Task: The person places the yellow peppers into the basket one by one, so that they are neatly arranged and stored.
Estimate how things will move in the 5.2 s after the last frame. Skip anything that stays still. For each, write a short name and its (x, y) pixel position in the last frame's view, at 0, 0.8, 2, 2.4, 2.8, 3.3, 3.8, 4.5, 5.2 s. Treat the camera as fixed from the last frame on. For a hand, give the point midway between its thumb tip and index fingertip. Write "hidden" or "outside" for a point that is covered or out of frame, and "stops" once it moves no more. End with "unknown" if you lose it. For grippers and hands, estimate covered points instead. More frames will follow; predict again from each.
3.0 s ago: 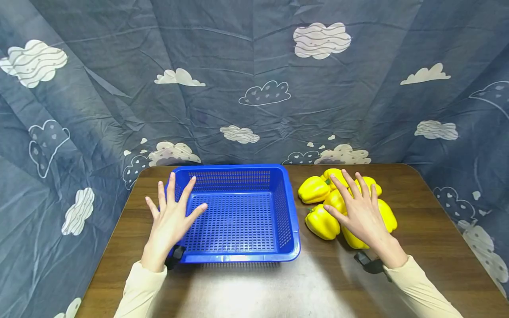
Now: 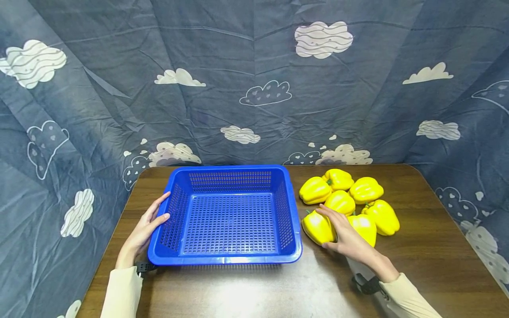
yellow bell pepper: (318, 228) (323, 212) (268, 192) (251, 192) (234, 195) (220, 194) (211, 193) (202, 194) (198, 199)
right hand: (325, 227) (332, 209) (279, 189) (261, 190) (244, 192) (231, 191) (223, 191) (213, 191) (207, 195)

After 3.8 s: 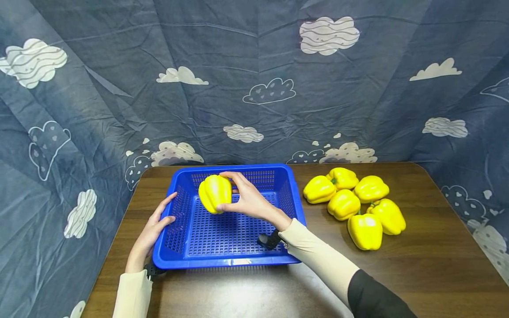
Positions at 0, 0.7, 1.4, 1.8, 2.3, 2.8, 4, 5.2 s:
yellow bell pepper: (215, 193) (205, 194) (202, 199) (200, 200) stops
right hand: (227, 191) (216, 191) (211, 195) stops

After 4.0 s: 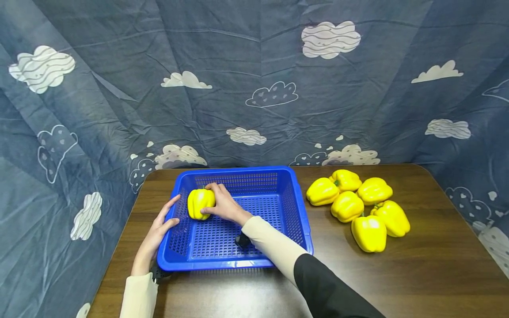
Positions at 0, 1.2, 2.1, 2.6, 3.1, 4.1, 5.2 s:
right hand: (211, 199) (214, 198) (231, 179) (250, 174) (273, 176) (318, 178) (331, 184)

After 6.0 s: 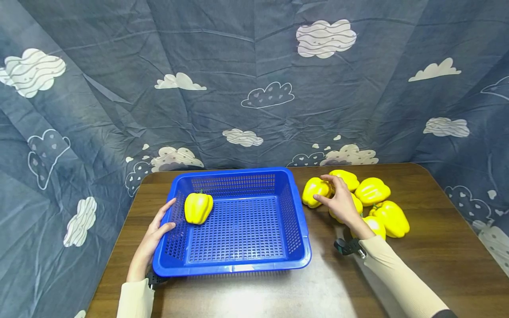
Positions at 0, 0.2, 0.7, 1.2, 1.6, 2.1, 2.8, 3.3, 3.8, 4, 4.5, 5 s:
yellow bell pepper: (317, 192) (316, 193) (314, 193) (312, 194) (313, 192) (315, 185) (301, 177) (277, 182) (259, 183) (249, 187) (230, 191) (224, 194)
right hand: (325, 186) (325, 187) (322, 190) (320, 193) (320, 191) (325, 183) (312, 177) (289, 181) (270, 182) (260, 185) (242, 189) (234, 192)

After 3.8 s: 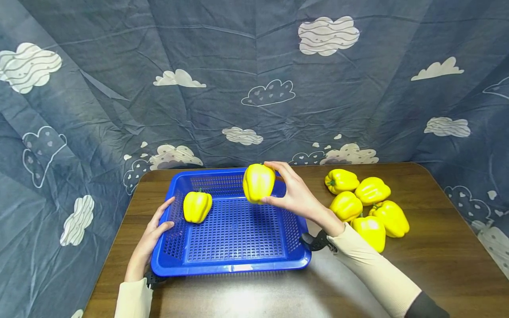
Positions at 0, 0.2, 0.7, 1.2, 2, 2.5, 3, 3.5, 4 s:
yellow bell pepper: (259, 183) (249, 187) (230, 190) (224, 193) (222, 200) (223, 203) stops
right hand: (270, 182) (260, 184) (241, 188) (234, 192) (232, 198) (232, 201) (231, 202) (233, 198) (239, 189)

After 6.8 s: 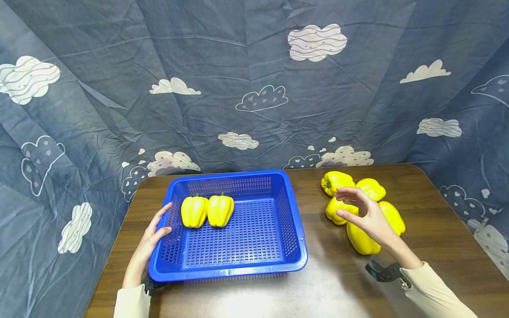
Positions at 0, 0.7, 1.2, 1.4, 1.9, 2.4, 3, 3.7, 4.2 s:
yellow bell pepper: (363, 238) (363, 238) (363, 238) (363, 238) (359, 236) (357, 229) (341, 211) (308, 197) (282, 194)
right hand: (344, 200) (363, 212) (373, 222) (371, 226) (364, 235) (363, 226) (349, 209) (318, 195) (292, 192)

